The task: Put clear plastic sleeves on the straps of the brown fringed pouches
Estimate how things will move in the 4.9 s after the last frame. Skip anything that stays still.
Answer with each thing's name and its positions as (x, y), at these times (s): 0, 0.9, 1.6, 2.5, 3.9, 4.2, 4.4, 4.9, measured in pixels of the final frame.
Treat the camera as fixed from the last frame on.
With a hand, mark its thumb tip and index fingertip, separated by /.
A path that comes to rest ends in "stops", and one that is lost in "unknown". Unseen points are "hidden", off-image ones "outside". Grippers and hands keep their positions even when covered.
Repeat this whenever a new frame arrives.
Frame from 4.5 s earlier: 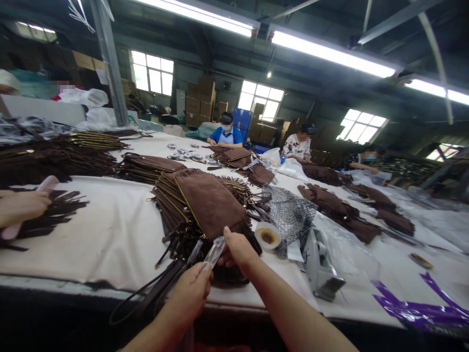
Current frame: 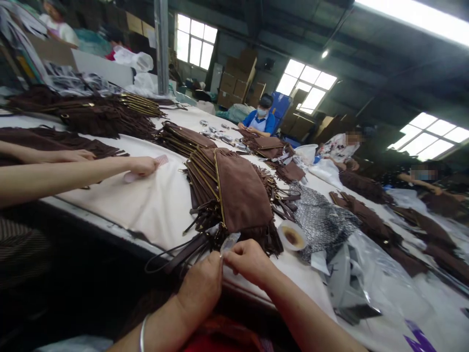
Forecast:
clear plastic sleeve: (225, 249) (223, 255) (224, 255) (224, 256) (226, 255) (222, 253) (219, 252) (216, 258)
left hand: (216, 263)/(220, 269) (219, 263)/(224, 273) (224, 259)/(229, 270) (225, 256)/(227, 270) (237, 261)/(229, 270) unknown
right hand: (225, 254)/(231, 269) (226, 259)/(220, 238) (227, 256)/(222, 240) (232, 261)/(231, 233) (241, 272)/(237, 275) (233, 271)/(238, 273) stops

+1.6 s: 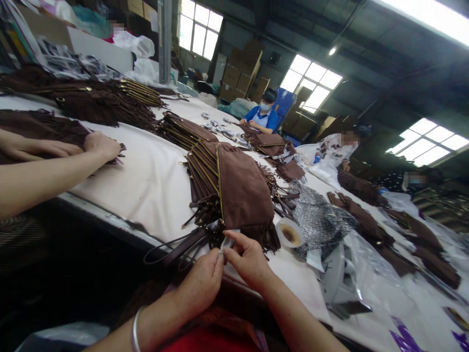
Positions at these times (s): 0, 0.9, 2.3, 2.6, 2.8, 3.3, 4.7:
left hand: (224, 254)/(228, 265) (225, 251)/(226, 264) (236, 256)/(229, 265) unknown
right hand: (226, 250)/(222, 235) (232, 256)/(232, 229) (240, 267)/(236, 270) (233, 266)/(237, 268) (233, 264)/(237, 267) (233, 263)/(235, 266) (216, 249)/(219, 253)

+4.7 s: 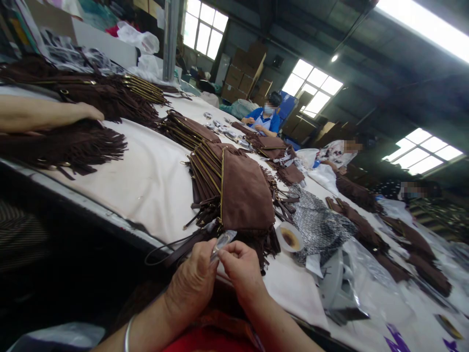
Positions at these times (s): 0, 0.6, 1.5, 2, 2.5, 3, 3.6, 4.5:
brown fringed pouch with strap: (246, 192) (247, 191) (245, 197) (245, 199) (244, 199) (242, 196) (242, 198) (245, 205)
clear plastic sleeve: (218, 249) (220, 252) (218, 270) (220, 275) (217, 263) (202, 259) (204, 261) (227, 272)
left hand: (214, 261)/(214, 242) (212, 257)/(217, 251) (224, 266)/(219, 271) (225, 269)/(221, 281) (215, 271)/(215, 279) (207, 273)/(210, 276) (213, 264)/(212, 276) (227, 276)/(225, 283)
right hand: (220, 252)/(223, 256) (221, 256)/(220, 258) (224, 264)/(223, 262) (216, 264)/(218, 264) (234, 257)/(226, 255) (208, 260)/(197, 251) (213, 265)/(207, 265) (232, 256)/(231, 269)

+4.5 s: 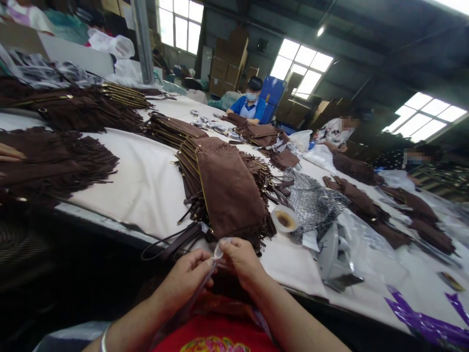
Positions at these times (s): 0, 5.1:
left hand: (216, 259)/(216, 266) (256, 240)/(242, 249)
right hand: (220, 241)/(221, 253) (274, 217)/(278, 217)

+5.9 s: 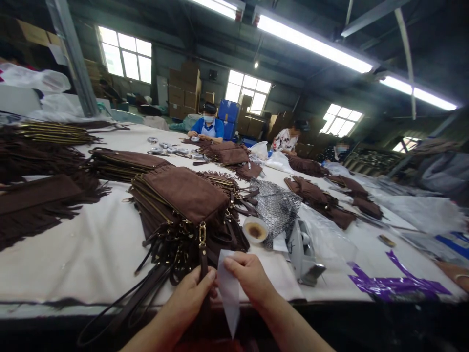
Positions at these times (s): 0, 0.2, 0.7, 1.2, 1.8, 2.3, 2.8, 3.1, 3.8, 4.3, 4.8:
brown fringed pouch with strap: (187, 193) (187, 195) (191, 196) (189, 196) (188, 195) (185, 200) (189, 210) (188, 205) (185, 206) stops
clear plastic sleeve: (229, 290) (244, 304) (233, 289) (231, 290) (228, 314) (225, 310) (223, 306) (221, 304) (210, 299) (174, 287) (158, 324)
left hand: (218, 273)/(218, 284) (215, 292)/(216, 296) (221, 263)/(221, 262) (218, 264)/(219, 266) (220, 267)/(221, 270) (207, 229)/(208, 236) (212, 243)/(214, 252) (205, 243)/(209, 249) (208, 273)/(212, 274) (181, 292)/(181, 308) outside
right hand: (224, 263)/(226, 277) (227, 274)/(234, 287) (228, 293)/(237, 305) (227, 297)/(229, 307) (220, 291)/(224, 304) unknown

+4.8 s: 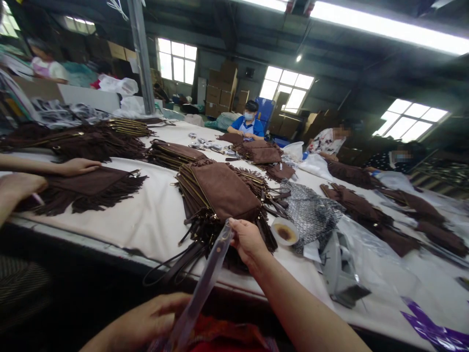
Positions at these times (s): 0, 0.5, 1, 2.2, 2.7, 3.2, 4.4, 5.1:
clear plastic sleeve: (204, 284) (210, 283) (214, 281) (214, 284) (213, 281) (218, 256) (221, 246) (212, 253)
left hand: (181, 315)/(193, 310) (225, 251)/(227, 266) (224, 253)/(227, 270) (220, 253)/(226, 268) (220, 249)/(228, 256) (226, 255)/(228, 262) unknown
right hand: (230, 219)/(232, 227) (231, 228)/(228, 235) (225, 226)/(226, 234) (221, 236)/(225, 245) (221, 236)/(225, 247) (231, 215)/(233, 233) (219, 225)/(224, 236) (217, 253)/(216, 250)

